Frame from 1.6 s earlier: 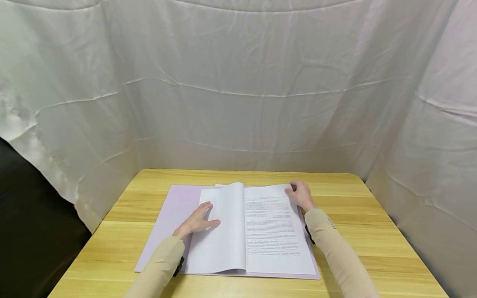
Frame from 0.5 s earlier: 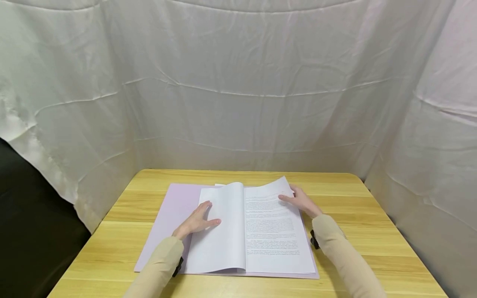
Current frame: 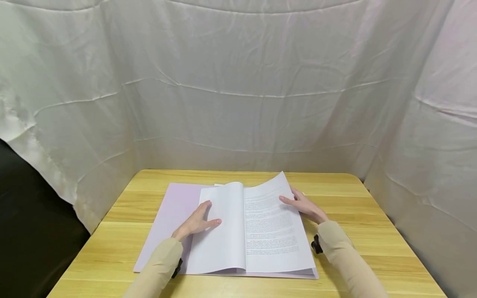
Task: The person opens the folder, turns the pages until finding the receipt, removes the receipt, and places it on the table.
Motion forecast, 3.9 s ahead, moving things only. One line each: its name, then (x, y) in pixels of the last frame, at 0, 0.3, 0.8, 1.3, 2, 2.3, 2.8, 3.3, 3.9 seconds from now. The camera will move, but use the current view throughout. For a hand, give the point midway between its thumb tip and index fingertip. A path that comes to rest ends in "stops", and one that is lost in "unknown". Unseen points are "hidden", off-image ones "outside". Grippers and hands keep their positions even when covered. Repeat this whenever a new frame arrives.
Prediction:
white printed page: (274, 225) (273, 224) (273, 223) (270, 222) (259, 221) (257, 221) (254, 219) (244, 217) (240, 218)
left hand: (217, 211) (216, 210) (218, 210) (220, 209) (225, 206) (229, 202) (233, 196) (233, 195) (227, 199)
right hand: (281, 192) (282, 192) (283, 190) (280, 190) (273, 188) (269, 189) (266, 189) stops

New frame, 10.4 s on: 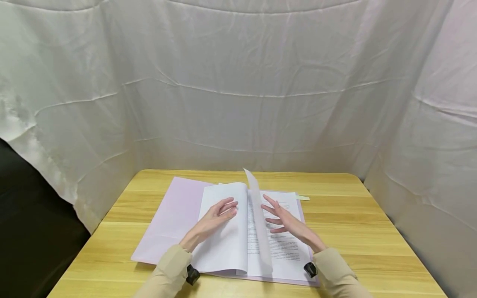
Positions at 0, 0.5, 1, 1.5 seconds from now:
white printed page: (259, 223) (252, 224) (247, 224) (241, 224)
left hand: (236, 205) (240, 205) (237, 204) (225, 207)

